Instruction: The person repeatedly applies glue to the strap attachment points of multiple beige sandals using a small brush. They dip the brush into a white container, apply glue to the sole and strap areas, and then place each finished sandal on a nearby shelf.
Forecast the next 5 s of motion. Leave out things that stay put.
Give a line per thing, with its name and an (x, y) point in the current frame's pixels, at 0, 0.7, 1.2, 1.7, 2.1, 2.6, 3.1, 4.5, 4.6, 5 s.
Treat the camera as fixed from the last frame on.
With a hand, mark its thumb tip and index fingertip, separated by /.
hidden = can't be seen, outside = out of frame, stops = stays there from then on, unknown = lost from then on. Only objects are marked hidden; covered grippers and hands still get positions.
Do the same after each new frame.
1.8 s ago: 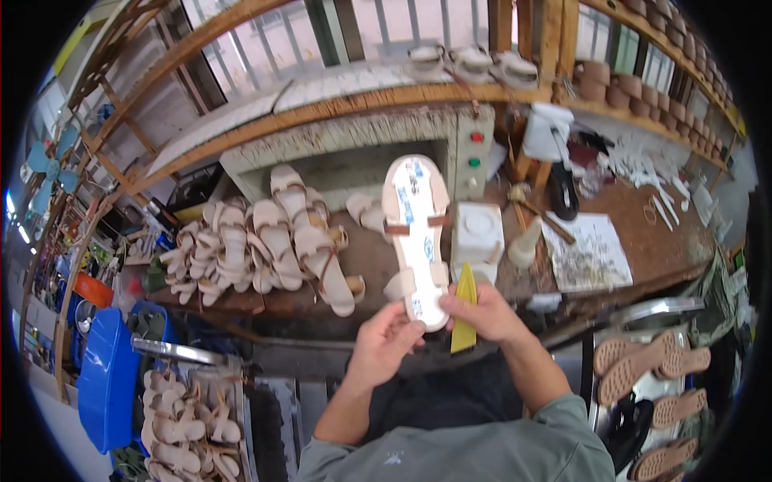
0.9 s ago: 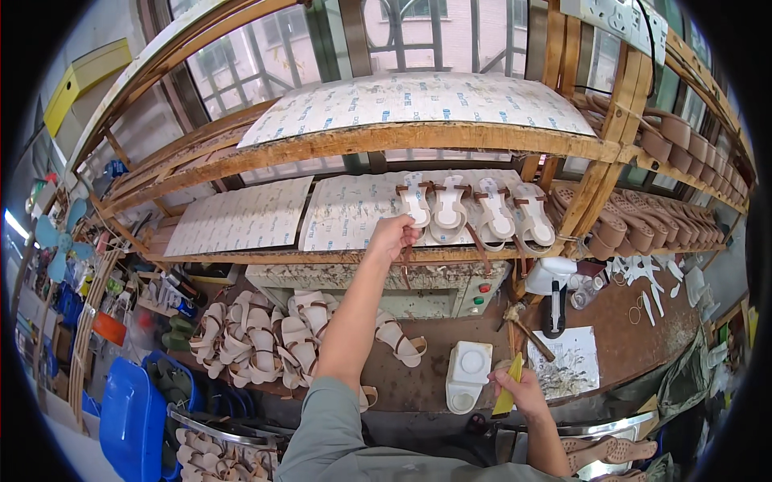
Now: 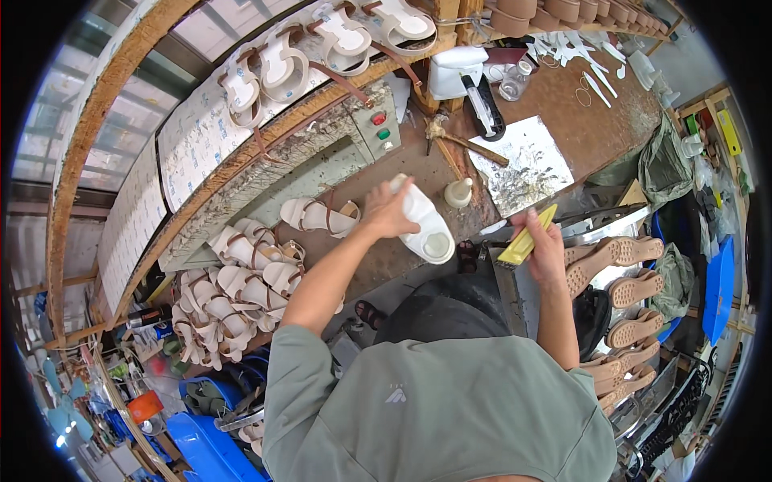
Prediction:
beige sandal with black-numbered sole: (320, 217) (320, 217) (320, 217) (320, 217) (320, 217) (354, 286) (445, 371) (407, 308) (407, 309) (416, 319)
yellow glue brush: (527, 237) (522, 221) (536, 232) (509, 232) (471, 203) (440, 284) (405, 340) (444, 247) (446, 248) (438, 295)
white glue container: (422, 221) (425, 241) (422, 243) (414, 218) stops
left hand: (412, 230)/(408, 178) (392, 259)/(364, 216) (395, 252)/(384, 205) (413, 230)/(409, 180) (352, 249)/(347, 232) (333, 273)/(335, 271) (416, 368)/(401, 359) (383, 298)/(397, 287) (385, 297)/(399, 286) (393, 311)/(413, 296)
right hand: (533, 212)/(515, 222) (533, 190)/(515, 198) (549, 207)/(531, 212) (517, 204)/(501, 215) (482, 198)/(467, 194) (444, 294)/(434, 275) (407, 349)/(395, 337) (440, 249)/(439, 247) (443, 249)/(442, 246) (440, 297)/(437, 290)

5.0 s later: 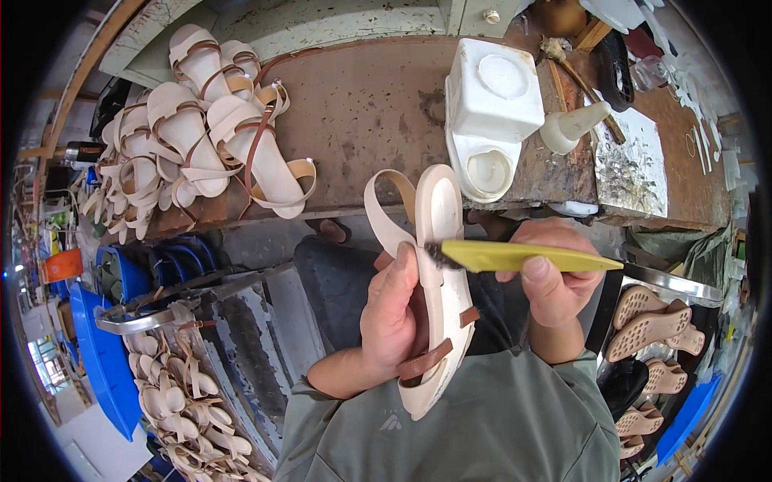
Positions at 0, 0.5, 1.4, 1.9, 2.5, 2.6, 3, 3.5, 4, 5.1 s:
beige sandal with black-numbered sole: (440, 289) (443, 336) (435, 367) (436, 363) (439, 384) (439, 386) (437, 384) (440, 378) (443, 392) (358, 317)
yellow glue brush: (519, 257) (524, 340) (517, 382) (514, 399) (516, 428) (523, 424) (528, 420) (531, 425) (540, 402) (518, 317)
left hand: (394, 248)/(448, 239) (398, 306)/(449, 268) (373, 338)/(443, 303) (366, 343)/(433, 305) (368, 363)/(447, 337) (371, 366)/(455, 339) (371, 380)/(450, 337) (392, 380)/(446, 313) (386, 375)/(463, 339) (412, 400)/(416, 380)
right hand: (522, 263)/(521, 243) (526, 358)/(533, 329) (517, 390)/(526, 380) (515, 407)/(525, 395) (518, 434)/(520, 421) (526, 435)/(529, 415) (536, 433)/(535, 410) (533, 431)/(537, 418) (541, 402)/(546, 400) (495, 328)/(495, 323)

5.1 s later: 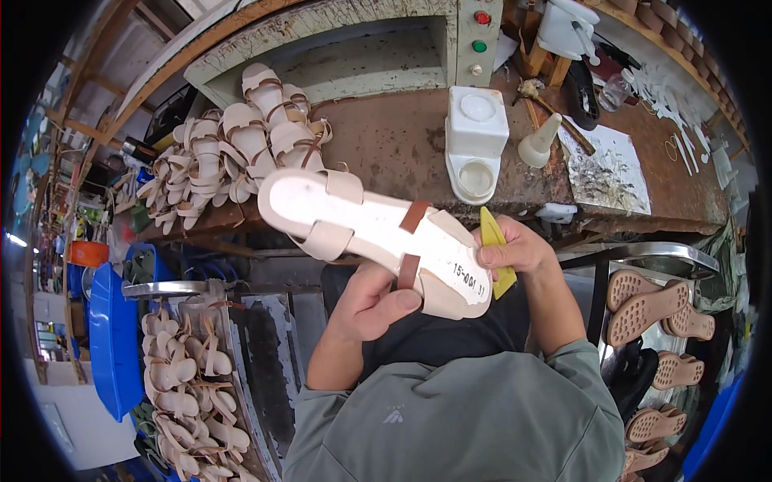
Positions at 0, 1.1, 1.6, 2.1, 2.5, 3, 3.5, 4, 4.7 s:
beige sandal with black-numbered sole: (376, 241) (334, 266) (373, 239) (395, 233) (402, 233) (407, 236) (413, 235) (396, 234) (395, 237)
yellow glue brush: (496, 253) (509, 342) (541, 254) (501, 298) (505, 315) (504, 332) (523, 308) (524, 322) (535, 290)
left hand: (413, 297)/(417, 289) (425, 302)/(425, 280) (406, 293)/(415, 272) (402, 284)/(424, 247) (399, 267)/(420, 231) (395, 254)/(431, 225) (403, 269)/(434, 267) (412, 300)/(422, 299) (423, 317)/(428, 312)
right hand: (477, 257)/(481, 265) (506, 349)/(507, 331) (558, 265)/(547, 246) (490, 309)/(499, 287) (495, 327)/(502, 304) (498, 347)/(503, 328) (519, 313)/(517, 299) (518, 331)/(519, 313) (530, 309)/(527, 283)

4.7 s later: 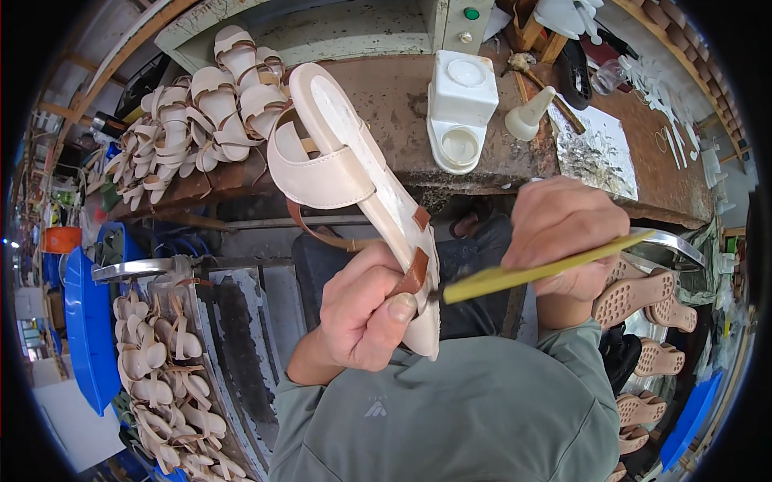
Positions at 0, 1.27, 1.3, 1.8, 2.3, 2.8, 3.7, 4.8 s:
beige sandal with black-numbered sole: (372, 202) (350, 260) (351, 259) (356, 225) (387, 216) (397, 204) (385, 235) (379, 231)
yellow glue brush: (537, 270) (471, 196) (472, 198) (478, 219) (489, 158) (491, 155) (499, 272) (505, 283)
left hand: (404, 297)/(408, 291) (300, 247)/(315, 246) (301, 239)/(316, 230) (358, 282)/(321, 237) (392, 242)/(394, 218) (406, 231)/(411, 209) (417, 270)/(426, 227) (344, 281)/(330, 202)
right hand: (531, 292)/(527, 262) (448, 174)/(440, 192) (446, 176)/(441, 196) (462, 187)/(460, 211) (480, 158)/(478, 153) (481, 155)/(480, 160) (491, 297)/(487, 282) (500, 284)/(498, 277)

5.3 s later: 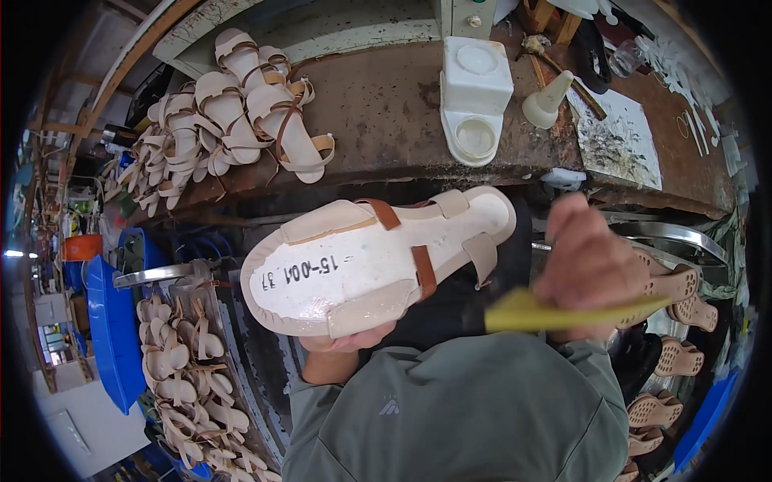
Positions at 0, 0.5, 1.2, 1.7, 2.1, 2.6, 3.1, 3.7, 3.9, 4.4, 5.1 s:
beige sandal with black-numbered sole: (372, 259) (357, 266) (350, 267) (355, 276) (362, 276) (343, 254) (330, 180) (357, 174) (381, 171) (401, 163) (418, 185)
yellow glue brush: (564, 315) (472, 390) (472, 301) (521, 272) (504, 326) (514, 237) (468, 238) (516, 145) (503, 150) (505, 161) (499, 216)
left hand: (364, 297)/(316, 242) (412, 284)/(386, 257) (404, 283)/(369, 266) (396, 297)/(370, 276) (396, 314)/(355, 280) (305, 266)/(266, 246) (371, 249)/(373, 163) (369, 211)/(386, 214) (394, 206)/(408, 213) (407, 206)/(420, 219) (427, 280)/(433, 281)
right hand: (558, 324)/(559, 308) (470, 379)/(463, 376) (461, 331)/(467, 297) (507, 306)/(507, 258) (496, 357)/(499, 327) (497, 222)/(480, 228) (449, 216)/(445, 227) (509, 142)/(505, 142) (495, 150)/(493, 146) (497, 161)/(495, 162) (486, 229)/(497, 206)

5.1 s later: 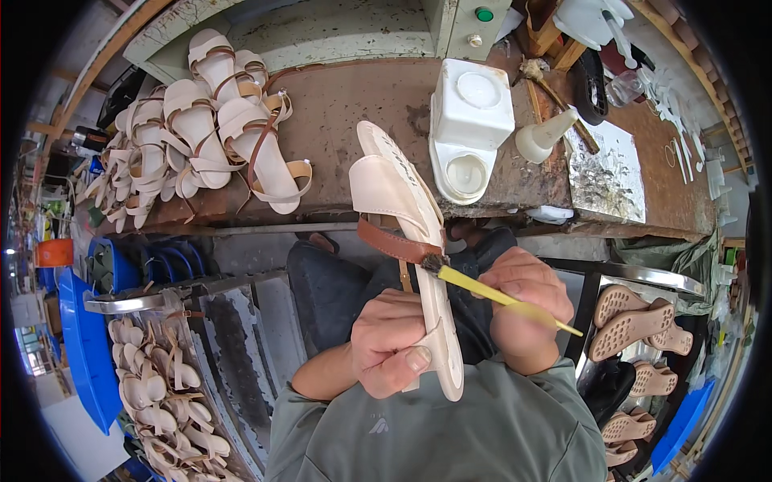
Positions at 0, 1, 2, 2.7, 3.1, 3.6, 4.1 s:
beige sandal with black-numbered sole: (413, 251) (395, 297) (395, 322) (390, 321) (384, 321) (333, 230) (333, 76)
yellow glue brush: (501, 296) (504, 381) (512, 404) (503, 359) (505, 263) (474, 329) (427, 198)
left hand: (421, 360)/(425, 353) (406, 411)/(413, 395) (409, 438)/(405, 423) (398, 429)/(402, 414) (357, 441)/(379, 428) (307, 359)/(354, 343) (353, 221)/(358, 203)
right hand: (485, 306)/(500, 287) (491, 391)/(497, 378) (500, 406)/(507, 397) (491, 367)/(496, 354) (514, 258)/(487, 237) (452, 319)/(435, 313) (386, 193)/(387, 209)

